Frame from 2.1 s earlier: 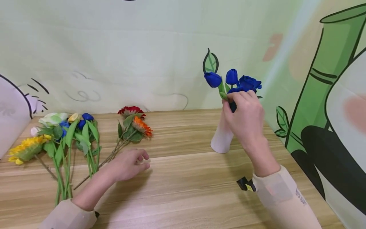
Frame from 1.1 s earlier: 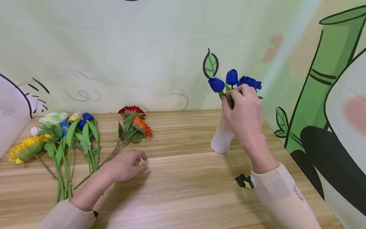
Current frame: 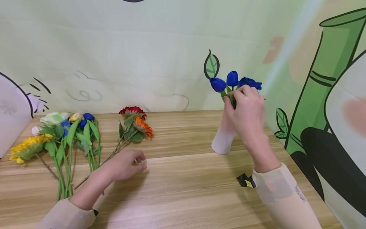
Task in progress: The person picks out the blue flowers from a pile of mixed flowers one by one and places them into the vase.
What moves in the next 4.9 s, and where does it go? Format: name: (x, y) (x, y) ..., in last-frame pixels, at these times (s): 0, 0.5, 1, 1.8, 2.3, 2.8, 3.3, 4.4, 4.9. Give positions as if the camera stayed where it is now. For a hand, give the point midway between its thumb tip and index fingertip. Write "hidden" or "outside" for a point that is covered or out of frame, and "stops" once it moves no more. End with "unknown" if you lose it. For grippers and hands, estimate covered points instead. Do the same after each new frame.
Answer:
left hand: (148, 160) (148, 159) (148, 159) (147, 156) (146, 155) (142, 152) (132, 146) (106, 148) (101, 150)
right hand: (223, 98) (222, 97) (220, 95) (197, 122) (185, 138) (185, 142) (187, 143) (191, 149) (191, 149)

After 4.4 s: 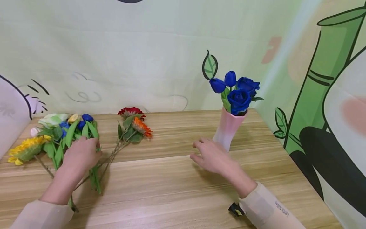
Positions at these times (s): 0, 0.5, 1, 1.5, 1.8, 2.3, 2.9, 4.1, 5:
blue tulip: (85, 132) (85, 132) (86, 132) (89, 133) (94, 135) (93, 130) (102, 125) (134, 122) (155, 127)
small blue tulip: (94, 132) (94, 132) (94, 132) (97, 131) (104, 131) stops
left hand: (105, 149) (100, 151) (96, 152) (94, 150) (95, 149) (97, 146) (105, 139) (135, 135) (154, 140)
right hand: (190, 149) (190, 149) (190, 150) (191, 150) (191, 150) (191, 150) (191, 150) (189, 147) (180, 146)

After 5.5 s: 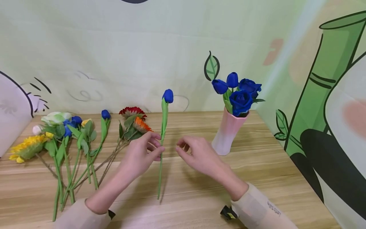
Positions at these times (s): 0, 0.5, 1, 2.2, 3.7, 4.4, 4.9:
blue tulip: (164, 130) (170, 133) (172, 132) (184, 128) (175, 130) (179, 124) (195, 107)
left hand: (163, 142) (169, 146) (172, 146) (169, 145) (165, 149) stops
right hand: (175, 145) (170, 142) (169, 143) (182, 136) (188, 127) (192, 121) (204, 109)

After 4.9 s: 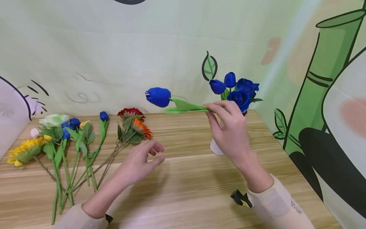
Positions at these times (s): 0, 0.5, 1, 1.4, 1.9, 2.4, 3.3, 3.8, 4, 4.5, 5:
blue tulip: (193, 107) (206, 96) (221, 90) (220, 95) (224, 94) (225, 97) (227, 98) (231, 102) (231, 103) (233, 101) (231, 104)
right hand: (202, 110) (211, 102) (221, 101) (221, 106) (221, 102) (222, 107) (225, 104) (228, 112) (228, 114) (229, 108) (228, 112)

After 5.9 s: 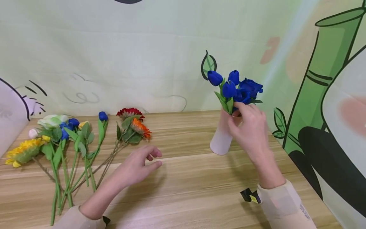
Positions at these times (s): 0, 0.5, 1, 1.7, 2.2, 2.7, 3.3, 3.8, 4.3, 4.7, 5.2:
blue tulip: (77, 139) (77, 139) (77, 139) (77, 139) (77, 139) (77, 139) (77, 139) (77, 139) (79, 134) (80, 132) (88, 127)
light blue rose: (65, 130) (65, 130) (65, 130) (65, 130) (65, 130) (65, 130) (65, 130) (65, 130) (69, 128) (71, 127) (98, 118)
left hand: (161, 155) (160, 156) (158, 155) (147, 147) (136, 141) (118, 137) (102, 144) unknown
right hand: (226, 112) (221, 109) (221, 106) (197, 134) (196, 141) (197, 143) (199, 144) stops

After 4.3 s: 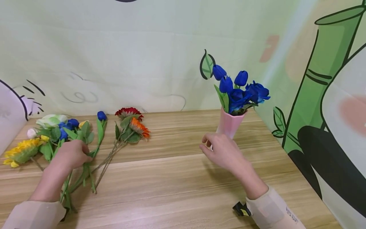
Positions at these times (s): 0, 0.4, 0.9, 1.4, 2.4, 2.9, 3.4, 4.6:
blue tulip: (77, 134) (79, 132) (86, 126) (85, 125) (107, 122) (127, 121) (144, 123) (169, 128)
light blue rose: (67, 128) (69, 127) (96, 118) (92, 111) (89, 128) stops
right hand: (198, 144) (198, 144) (199, 144) (199, 144) (197, 144) (193, 144) (182, 147) (167, 139)

